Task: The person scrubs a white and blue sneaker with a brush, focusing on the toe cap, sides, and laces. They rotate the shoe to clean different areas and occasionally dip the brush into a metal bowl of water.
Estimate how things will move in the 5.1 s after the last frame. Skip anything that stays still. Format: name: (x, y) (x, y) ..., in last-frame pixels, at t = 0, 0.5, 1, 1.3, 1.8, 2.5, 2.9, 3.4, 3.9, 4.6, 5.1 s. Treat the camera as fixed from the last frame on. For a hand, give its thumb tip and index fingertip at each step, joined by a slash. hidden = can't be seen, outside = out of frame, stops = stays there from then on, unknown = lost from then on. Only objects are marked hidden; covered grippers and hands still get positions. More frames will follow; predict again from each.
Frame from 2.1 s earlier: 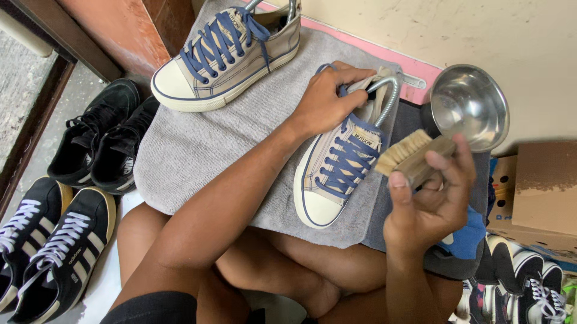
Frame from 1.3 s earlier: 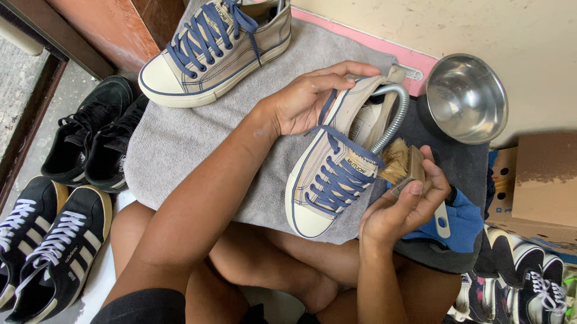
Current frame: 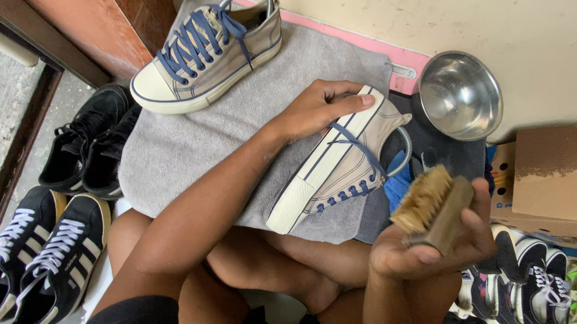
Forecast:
beige sneaker with blue laces: (341, 162) (333, 166) (334, 168) (331, 162) (328, 162) (328, 163) (326, 161) (326, 158) (322, 162) stops
wooden scrub brush: (433, 209) (375, 182) (395, 149) (410, 154) (414, 160) (437, 144) (379, 169) (343, 190) (405, 136) (373, 138) (419, 109)
left hand: (370, 99)/(377, 105) (369, 129)/(376, 93) (368, 125)/(374, 93) (363, 122)/(381, 93) (365, 126)/(385, 97) (363, 124)/(381, 103) (363, 121)/(379, 96) (364, 115)/(375, 95) (360, 115)/(378, 99) (349, 106)/(359, 109) (348, 109)/(359, 108)
right hand: (437, 252)/(464, 218) (338, 209)/(388, 179) (367, 156)/(412, 141) (382, 165)/(437, 143) (386, 188)/(438, 151) (399, 145)/(466, 137) (340, 187)/(388, 173) (307, 220)/(357, 196) (377, 146)/(420, 136) (340, 167)/(375, 133) (381, 112)/(420, 97)

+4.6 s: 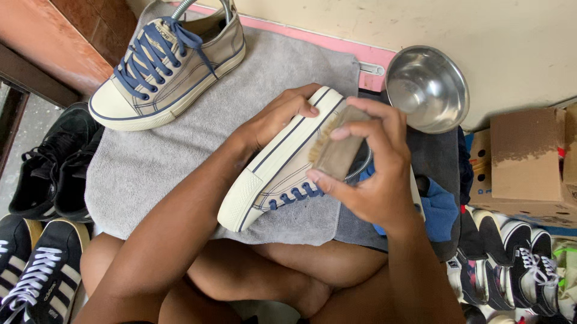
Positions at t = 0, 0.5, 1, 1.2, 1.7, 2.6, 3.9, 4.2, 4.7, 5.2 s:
beige sneaker with blue laces: (288, 162) (292, 165) (286, 165) (289, 167) (286, 163) (294, 164) (301, 146) (295, 136) (306, 132) (305, 133)
wooden scrub brush: (337, 140) (381, 108) (334, 144) (375, 114) (322, 179) (346, 158) (339, 187) (313, 194) (346, 155) (326, 156)
left hand: (315, 109)/(327, 111) (314, 113)/(327, 110) (312, 111)/(326, 112) (313, 114)/(323, 112) (313, 113)/(328, 110) (319, 118)/(329, 108) (301, 92)/(321, 91) (295, 76)/(303, 93) (303, 63)/(326, 82) (305, 69)/(327, 71)
right hand: (308, 172)/(338, 136) (346, 114)/(379, 96) (303, 178)/(324, 146) (339, 128)/(370, 109) (307, 225)/(317, 187) (308, 165)/(345, 152) (302, 199)/(336, 203) (279, 220)/(305, 214) (298, 168)/(341, 163) (282, 165)/(303, 158)

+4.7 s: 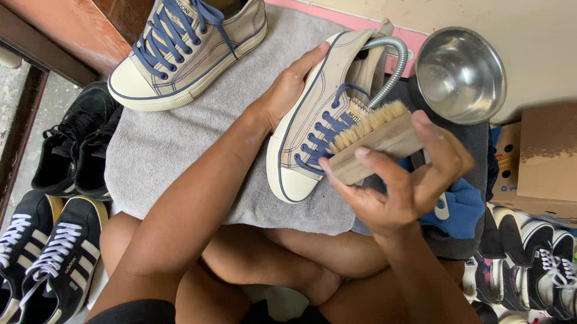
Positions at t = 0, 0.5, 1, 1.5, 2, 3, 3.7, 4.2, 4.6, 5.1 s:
beige sneaker with blue laces: (326, 119) (325, 120) (323, 119) (327, 120) (327, 118) (326, 117) (325, 120) (323, 118) (321, 122) (330, 105)
wooden scrub brush: (371, 144) (349, 145) (327, 162) (416, 143) (373, 150) (335, 161) (359, 163) (372, 138) (378, 85) (373, 177)
left hand: (327, 45)/(351, 66) (329, 51)/(352, 54) (326, 45)/(352, 50) (329, 47)/(348, 55) (331, 46)/(350, 57) (329, 46)/(351, 54) (327, 48)/(350, 54) (323, 48)/(342, 49) (329, 49)/(346, 58) (308, 30)/(331, 26)
right hand: (319, 156)/(366, 153) (301, 152)/(325, 145) (291, 182)/(293, 180) (365, 146)/(393, 141) (324, 152)/(374, 166) (302, 180)/(334, 191) (310, 179)/(361, 190) (324, 153)/(377, 154) (338, 122)/(390, 117) (354, 217)/(395, 189)

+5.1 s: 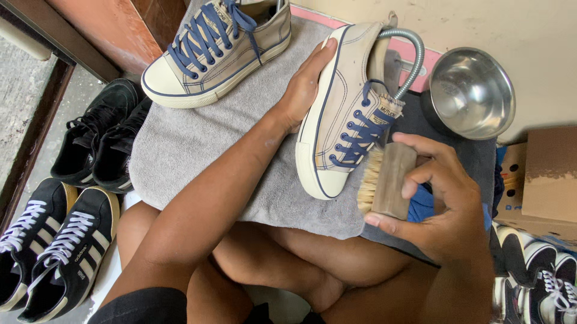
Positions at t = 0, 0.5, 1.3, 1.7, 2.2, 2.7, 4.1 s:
beige sneaker with blue laces: (347, 112) (334, 77) (331, 132) (340, 134) (343, 144) (350, 144) (337, 145)
wooden scrub brush: (388, 182) (371, 199) (372, 185) (429, 162) (376, 159) (372, 171) (378, 155)
left hand: (332, 41)/(353, 39) (271, 42)/(280, 48) (311, 180)/(307, 104) (317, 182)/(304, 120) (328, 198)/(321, 127) (323, 198)/(313, 127) (325, 193)/(320, 129)
right hand: (368, 219)/(409, 194) (397, 225)/(379, 205) (398, 200)/(384, 187) (410, 182)/(445, 187) (349, 178)/(384, 181) (333, 169)/(362, 188) (349, 179)/(389, 170)

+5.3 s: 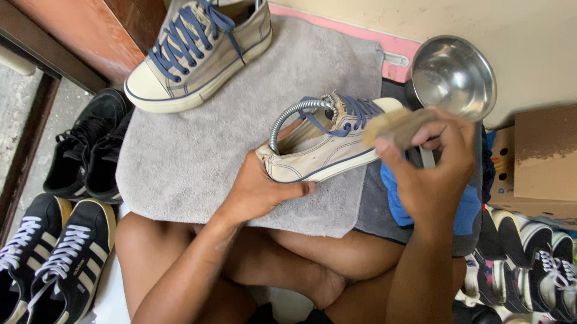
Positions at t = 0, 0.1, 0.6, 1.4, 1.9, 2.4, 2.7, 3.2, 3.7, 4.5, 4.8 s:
beige sneaker with blue laces: (329, 140) (327, 135) (312, 115) (315, 110) (315, 118) (312, 119) (310, 121) (310, 119) (315, 122) stops
wooden scrub brush: (398, 130) (366, 149) (323, 153) (305, 164) (347, 136) (330, 150) (329, 154) (341, 132) (370, 120) (355, 147) (350, 148)
left hand: (316, 187)/(305, 123) (316, 182)/(305, 123) (312, 173)/(288, 115) (301, 181)/(278, 112) (314, 174)/(284, 111) (312, 177)/(281, 123) (301, 168)/(280, 124) (308, 175)/(263, 100) (314, 185)/(289, 114) (306, 184)/(291, 117) (304, 168)/(287, 114)
right hand: (384, 141)/(414, 142) (356, 175)/(387, 162) (296, 180)/(338, 168) (277, 200)/(313, 184) (313, 150)/(344, 155) (312, 176)/(343, 171) (308, 181)/(338, 178) (318, 159)/(355, 150) (340, 137)/(374, 137) (355, 170)/(378, 156) (349, 168)/(373, 153)

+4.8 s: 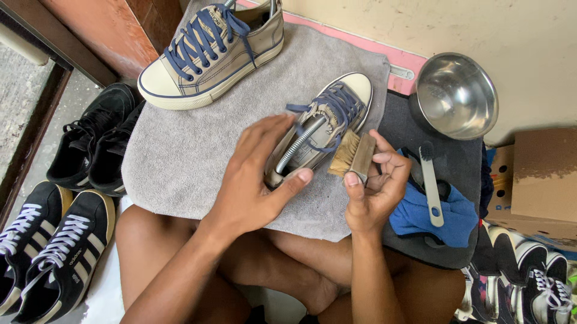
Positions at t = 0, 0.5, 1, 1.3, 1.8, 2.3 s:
wooden scrub brush: (354, 156) (352, 157) (349, 149) (339, 153) (339, 153) (344, 152)
left hand: (309, 172)/(295, 119) (280, 154)/(295, 131) (279, 134)/(287, 112) (271, 143)/(281, 137) (277, 141)/(293, 108) (280, 146)/(270, 104)
right hand: (352, 175)/(376, 161) (349, 178)/(373, 158) (325, 166)/(369, 159) (306, 176)/(349, 169) (306, 172)/(349, 172) (311, 169)/(362, 167)

